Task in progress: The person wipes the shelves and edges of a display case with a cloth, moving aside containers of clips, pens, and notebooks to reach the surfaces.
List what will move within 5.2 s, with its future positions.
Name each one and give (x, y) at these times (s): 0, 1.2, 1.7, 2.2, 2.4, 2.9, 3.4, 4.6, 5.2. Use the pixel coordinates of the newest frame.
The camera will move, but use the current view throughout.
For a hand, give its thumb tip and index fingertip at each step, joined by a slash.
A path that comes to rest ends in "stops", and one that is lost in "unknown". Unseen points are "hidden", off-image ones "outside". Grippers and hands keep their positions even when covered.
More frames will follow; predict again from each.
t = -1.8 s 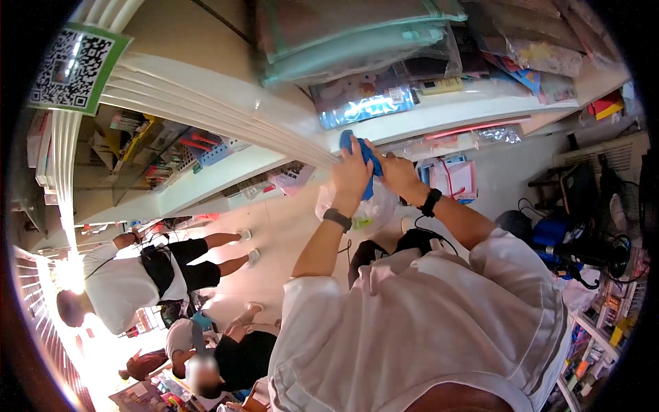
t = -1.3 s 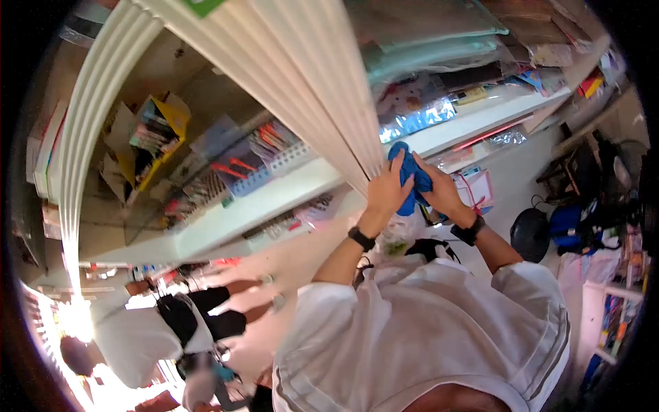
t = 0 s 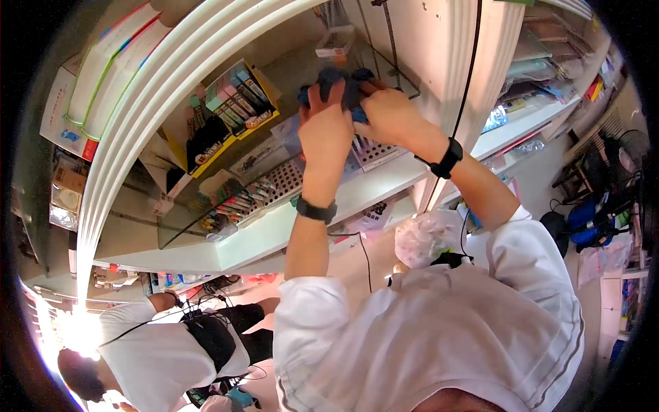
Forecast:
blue cloth: (340, 91) (329, 99) (365, 67) (376, 81) (374, 78) (380, 95) (355, 191) (342, 202) (279, 228)
left hand: (342, 113)/(340, 83) (322, 117)/(319, 90) (361, 82)/(361, 58) (368, 101)/(368, 74) (365, 91)/(368, 65) (377, 108)/(371, 83) (348, 216)/(349, 194) (340, 228)/(338, 203) (283, 247)/(273, 228)
right hand: (356, 127)/(368, 111) (337, 127)/(349, 113) (369, 95)/(371, 84) (380, 114)/(389, 101) (377, 114)/(388, 104) (377, 117)/(388, 102) (361, 218)/(360, 206) (354, 222)/(356, 217) (288, 241)/(283, 236)

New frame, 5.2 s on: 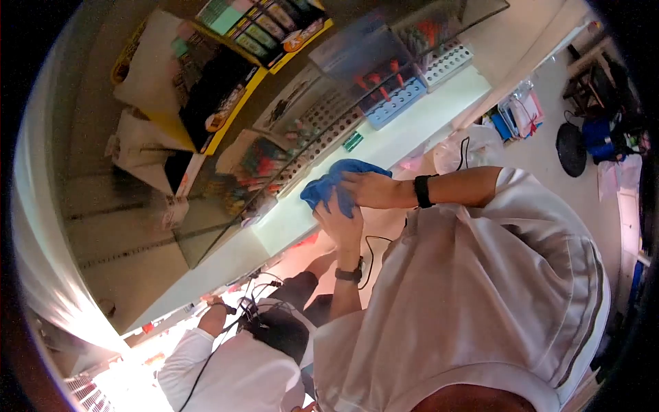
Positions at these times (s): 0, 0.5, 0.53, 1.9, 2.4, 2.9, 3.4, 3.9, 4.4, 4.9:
blue cloth: (340, 183) (420, 128) (425, 125) (551, 59) (580, 41) hidden (538, 21) outside (470, 13) (394, 20)
left hand: (350, 206)/(334, 187) (429, 156)/(422, 127) (433, 153)/(427, 123) (546, 74)/(561, 71) (574, 43)/(582, 40) unknown
right hand: (356, 198)/(346, 192) (434, 152)/(433, 143) (438, 149)/(437, 140) (555, 71)/(558, 48) (589, 73)/(588, 48) unknown

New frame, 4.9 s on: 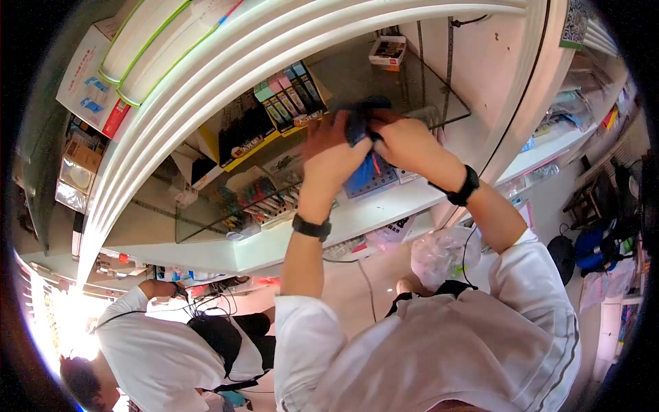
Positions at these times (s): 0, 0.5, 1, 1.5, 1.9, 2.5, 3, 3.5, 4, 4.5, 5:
blue cloth: (359, 124) (419, 120) (489, 76) (498, 116) (548, 116) (527, 172) (549, 151) (538, 159) (549, 153) (563, 146) (580, 136)
left hand: (364, 139)/(348, 115) (421, 128)/(406, 104) (479, 91)/(463, 70) (498, 136)/(480, 110) (552, 138)/(540, 113) (522, 187)/(524, 173) (548, 167)/(548, 151) (536, 176)/(537, 161) (548, 170)/(549, 153) (565, 162)/(564, 147) (581, 149)/(581, 136)
right hand: (385, 146)/(379, 132) (435, 136)/(431, 120) (505, 115)/(500, 83) (509, 152)/(509, 130) (547, 146)/(555, 130) (535, 193)/(536, 177) (551, 166)/(550, 157) (543, 175)/(539, 167) (554, 169)/(551, 162) (567, 162)/(565, 155) (583, 149)/(582, 144)

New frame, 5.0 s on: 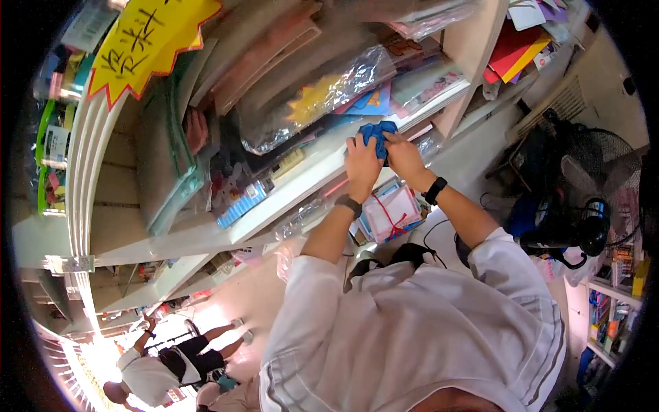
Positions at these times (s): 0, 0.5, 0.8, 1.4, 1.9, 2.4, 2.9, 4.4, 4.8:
blue cloth: (378, 137) (340, 186) (239, 207) (242, 202) (237, 209) (244, 200) (278, 196) (363, 150) (270, 213)
left hand: (377, 160)/(374, 139) (339, 193)/(331, 182) (240, 212)/(231, 205) (235, 200)/(222, 185) (226, 215)/(221, 207) (229, 206)/(224, 192) (281, 221)/(273, 200) (359, 174)/(356, 151) (276, 227)/(261, 215)
right hand: (391, 154)/(387, 148) (353, 191)/(346, 183) (255, 212)/(241, 201) (227, 191)/(227, 187) (242, 206)/(240, 197) (241, 187)/(236, 176) (292, 211)/(277, 200) (368, 161)/(362, 147) (276, 222)/(271, 216)

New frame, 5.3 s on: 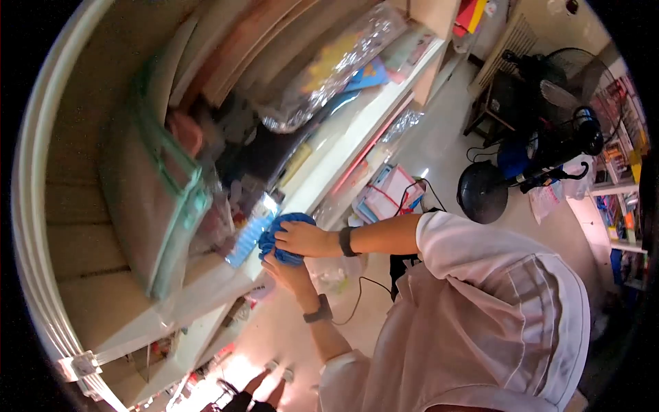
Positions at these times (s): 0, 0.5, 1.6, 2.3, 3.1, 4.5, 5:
blue cloth: (284, 237) (389, 145) outside hidden hidden hidden hidden
left hand: (296, 251)/(273, 250) (395, 158)/(384, 144) outside unknown
right hand: (290, 249)/(282, 245) (398, 153)/(394, 137) outside unknown

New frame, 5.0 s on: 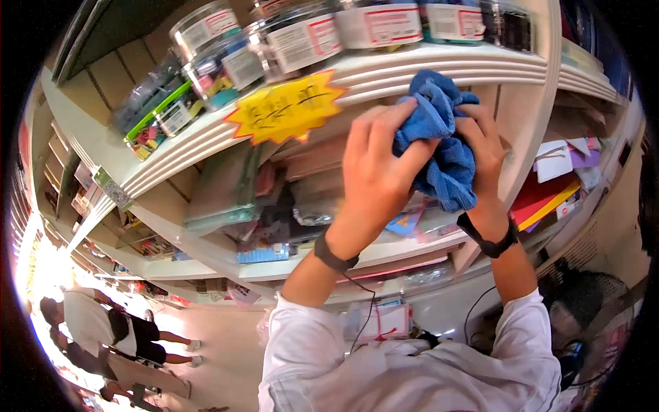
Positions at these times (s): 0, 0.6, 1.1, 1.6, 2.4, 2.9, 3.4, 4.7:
blue cloth: (438, 136) (165, 173) (161, 186) (298, 279) (320, 264) (325, 261) (346, 260) (290, 288)
left hand: (423, 148)/(429, 134) (166, 174)/(156, 159) (165, 187)/(155, 177) (288, 286)/(293, 272) (313, 279)/(314, 265) (316, 274)/(321, 260) (337, 274)/(340, 260) (281, 295)/(284, 284)
right hand: (439, 140)/(447, 121) (170, 171)/(161, 164) (163, 190)/(160, 186) (301, 286)/(301, 272) (330, 268)/(329, 265) (336, 268)/(331, 260) (355, 270)/(351, 257) (297, 296)/(296, 287)

